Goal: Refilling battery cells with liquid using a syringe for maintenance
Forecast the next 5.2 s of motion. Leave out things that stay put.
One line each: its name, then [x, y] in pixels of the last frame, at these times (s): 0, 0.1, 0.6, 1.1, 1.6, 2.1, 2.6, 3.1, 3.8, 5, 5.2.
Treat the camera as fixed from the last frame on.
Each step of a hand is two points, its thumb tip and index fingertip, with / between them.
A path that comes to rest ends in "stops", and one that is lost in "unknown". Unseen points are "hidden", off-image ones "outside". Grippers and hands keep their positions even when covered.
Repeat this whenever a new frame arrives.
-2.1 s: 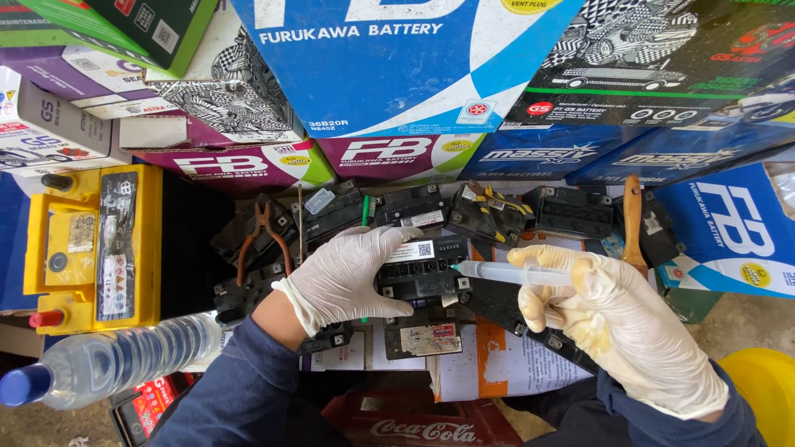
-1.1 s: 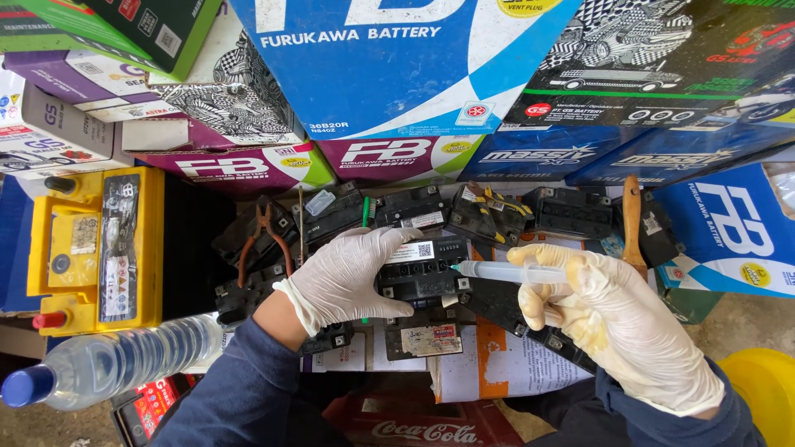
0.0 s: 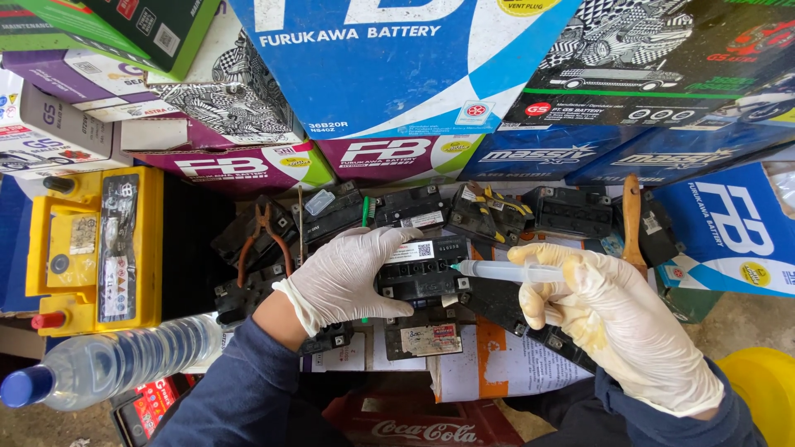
clear plastic syringe with green needle hub: [511, 272] [511, 271] [508, 272] [509, 272] [507, 272] [505, 273] [502, 277] [482, 291] [486, 255] [477, 228] [480, 226]
right hand: [577, 260]/[514, 261] [577, 259]/[514, 260] [573, 260]/[513, 259] [571, 262]/[516, 260] [568, 266]/[514, 261] [568, 267]/[514, 262] [561, 270]/[508, 267] [506, 310]/[490, 290] [504, 256]/[492, 252] [508, 202]/[470, 191] [503, 200]/[471, 191]

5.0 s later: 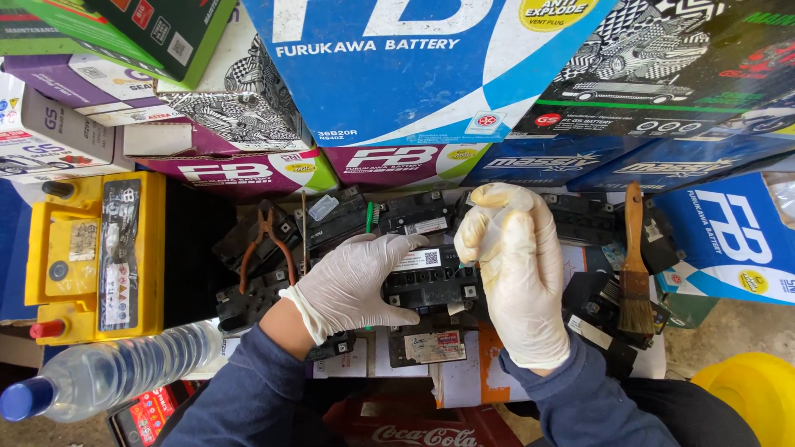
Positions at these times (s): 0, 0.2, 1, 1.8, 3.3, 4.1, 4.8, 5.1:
clear plastic syringe with green needle hub: [489, 242] [493, 239] [504, 230] [505, 234] [491, 231] [517, 252] [531, 253] [527, 254]
right hand: [522, 217]/[482, 204] [517, 215]/[483, 204] [546, 212]/[508, 210] [553, 210]/[509, 224] [531, 203]/[490, 204] [610, 236]/[517, 252] [612, 228]/[539, 268] [589, 226]/[528, 269]

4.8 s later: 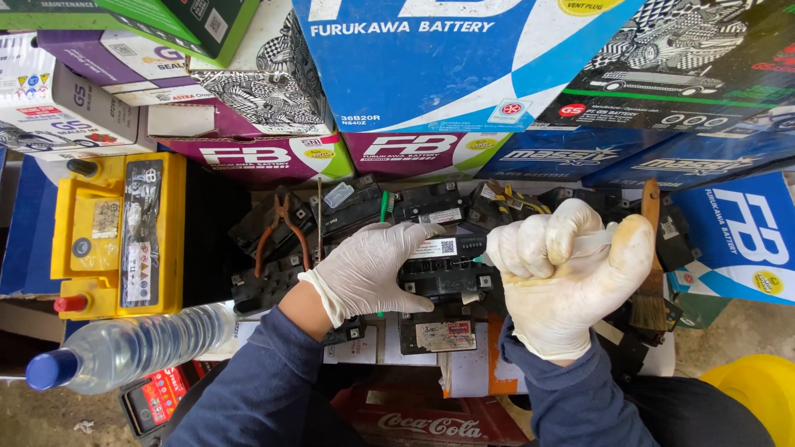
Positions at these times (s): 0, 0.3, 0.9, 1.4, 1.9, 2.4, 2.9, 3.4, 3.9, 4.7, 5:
clear plastic syringe with green needle hub: [553, 248] [548, 249] [544, 252] [539, 253] [531, 254] [526, 254] [524, 255] [601, 296] outside outside outside
left hand: [429, 310]/[439, 235] [430, 310]/[439, 233] [430, 309]/[439, 234] [430, 308]/[443, 231] [431, 311]/[443, 229] [434, 310]/[442, 230] [443, 315]/[453, 217] [446, 319]/[445, 223] outside outside outside
right hand: [639, 226]/[559, 264] [615, 223]/[548, 265] [600, 218]/[543, 245] [589, 220]/[541, 244] [557, 223]/[540, 242] [542, 233]/[546, 233] [502, 258]/[497, 243] [561, 304]/[586, 264] outside outside outside

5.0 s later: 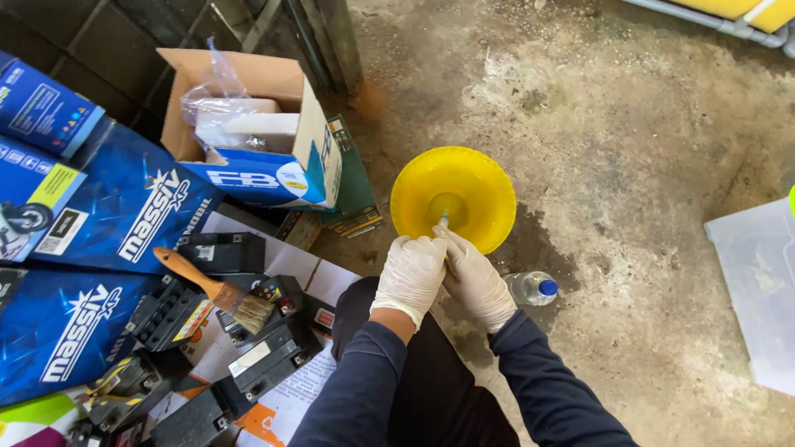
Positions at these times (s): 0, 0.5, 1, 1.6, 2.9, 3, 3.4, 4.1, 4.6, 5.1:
left hand: [437, 254]/[436, 250] [444, 247]/[439, 244] [436, 240]/[435, 232] [434, 242]/[431, 229] [437, 237]/[430, 233] [436, 242]/[430, 233] stops
right hand: [440, 264]/[433, 239] [440, 256]/[445, 247] [437, 251]/[433, 236] [436, 245]/[433, 233] [435, 239]/[431, 226] [437, 239]/[431, 224] [437, 237]/[435, 218] stops

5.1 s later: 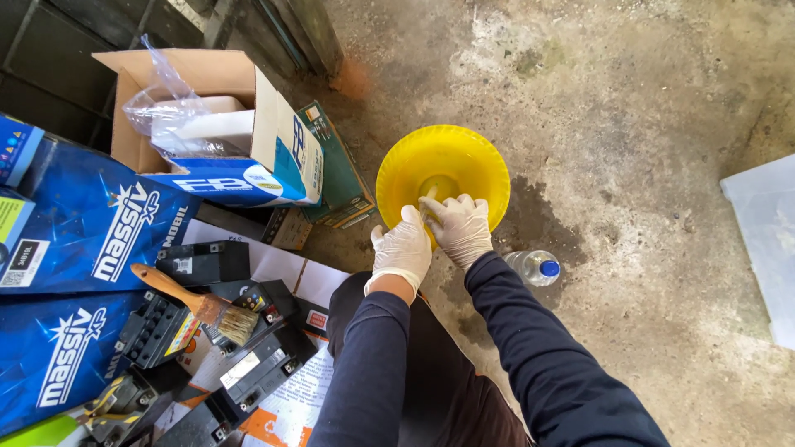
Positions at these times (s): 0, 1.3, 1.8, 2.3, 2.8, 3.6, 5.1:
clear plastic syringe with green needle hub: [426, 206] [425, 208] [426, 207] [426, 208] [426, 209] [425, 210] [174, 429]
left hand: [419, 235]/[416, 225] [424, 235]/[417, 226] [424, 236]/[418, 228] [423, 233]/[418, 228] [422, 233]/[417, 229] [421, 235]/[416, 230] outside
right hand: [427, 223]/[425, 203] [427, 223]/[426, 203] [427, 223]/[426, 203] [427, 223]/[425, 203] [429, 223]/[425, 202] [427, 224]/[425, 204] outside/[161, 435]

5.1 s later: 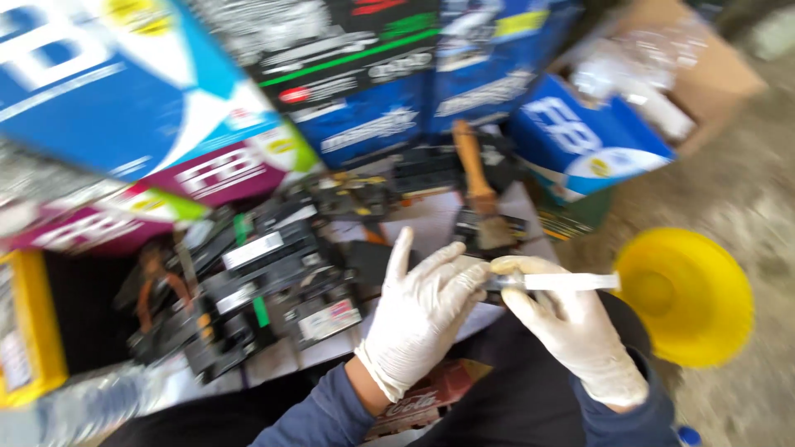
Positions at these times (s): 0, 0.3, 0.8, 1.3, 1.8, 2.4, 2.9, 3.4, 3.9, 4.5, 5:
clear plastic syringe with green needle hub: [540, 282] [440, 250] [293, 162] [288, 170] [278, 175] [305, 216] [292, 222] [260, 223] [261, 231] [272, 234] [286, 227]
left hand: [477, 289]/[486, 271] [391, 295]/[385, 263] [202, 229]/[217, 218] [228, 227]/[243, 212] [233, 232]/[246, 214] [274, 255]/[267, 234] [270, 256]/[271, 234] [271, 263]/[267, 225] [277, 303]/[255, 215] [274, 306]/[258, 239] [271, 306]/[258, 240]
right hand: [504, 293]/[492, 267] [420, 266]/[418, 210] [310, 137]/[288, 162] [313, 131]/[307, 188] [282, 166]/[270, 191] [300, 220]/[284, 212] [266, 172]/[267, 223] [262, 177]/[260, 225] [269, 185]/[267, 231] [284, 193]/[279, 233] [299, 178]/[294, 226]

